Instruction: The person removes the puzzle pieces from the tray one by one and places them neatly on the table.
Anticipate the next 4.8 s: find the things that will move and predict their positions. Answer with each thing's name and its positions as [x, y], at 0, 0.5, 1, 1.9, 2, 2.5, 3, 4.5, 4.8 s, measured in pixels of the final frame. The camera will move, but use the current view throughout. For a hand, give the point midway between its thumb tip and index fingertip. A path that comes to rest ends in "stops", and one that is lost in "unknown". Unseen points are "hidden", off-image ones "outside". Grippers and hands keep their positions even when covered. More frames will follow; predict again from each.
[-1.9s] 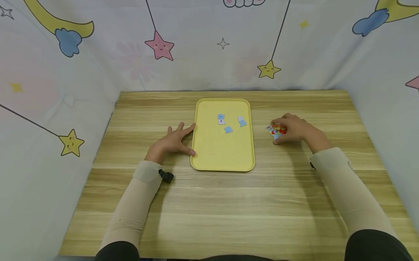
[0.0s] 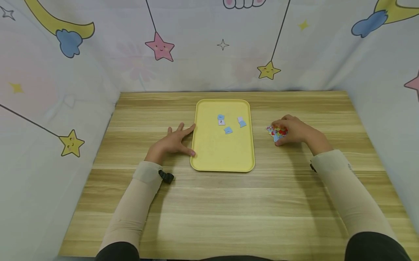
right hand: [268, 133] [260, 128] [252, 126] [242, 121] [241, 120] [236, 121] [235, 123] [236, 124] [242, 122]

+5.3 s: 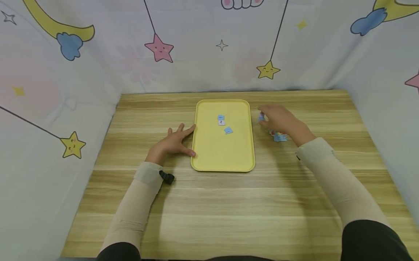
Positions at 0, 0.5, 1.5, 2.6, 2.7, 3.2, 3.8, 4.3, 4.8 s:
blue and white puzzle piece: [262, 116] [271, 115] [291, 120] [302, 131] stops
right hand: [254, 117] [263, 115] [283, 120] [295, 129] [298, 127] [299, 119] [285, 112] [272, 106] [259, 108]

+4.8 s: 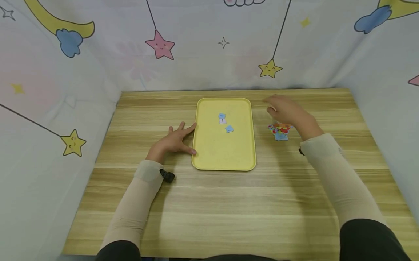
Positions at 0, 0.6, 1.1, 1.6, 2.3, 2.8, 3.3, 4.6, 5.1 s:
small blue puzzle piece: [230, 129] [230, 129] [230, 129] [230, 129] [230, 129] [230, 130] [230, 130] [249, 122] [258, 120]
right hand: [261, 106] [246, 111] [235, 117] [229, 122] [224, 127] [222, 131] [222, 130] [241, 120] [250, 120]

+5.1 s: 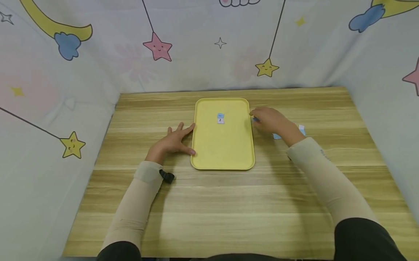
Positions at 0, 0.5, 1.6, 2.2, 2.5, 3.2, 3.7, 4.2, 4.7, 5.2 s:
small blue puzzle piece: [256, 120] [271, 118] [306, 120] [316, 127] [316, 131] hidden hidden [316, 132] stops
right hand: [248, 119] [263, 118] [296, 121] [306, 127] [308, 129] [307, 125] [286, 118] [257, 116] [241, 116] [228, 117]

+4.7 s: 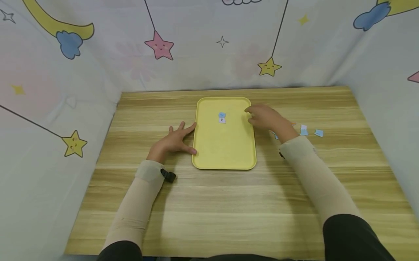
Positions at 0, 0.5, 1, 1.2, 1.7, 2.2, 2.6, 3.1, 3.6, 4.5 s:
blue and white puzzle piece with dark mark: [222, 117] [222, 117] [222, 117] [222, 117] [221, 118] [223, 119] [224, 119] [228, 120] [236, 120] [257, 122]
right hand: [243, 116] [230, 117] [221, 118] [219, 118] [215, 120] [216, 120] [217, 119] [221, 119] [229, 120] [250, 122]

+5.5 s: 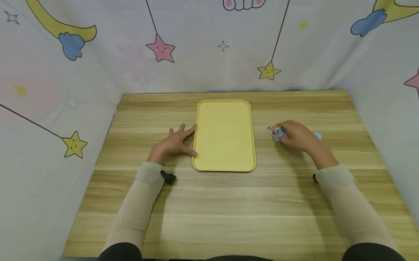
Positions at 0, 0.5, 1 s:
blue and white puzzle piece with dark mark: [283, 132] [295, 138] [299, 143]
right hand: [274, 131] [286, 137] [290, 142]

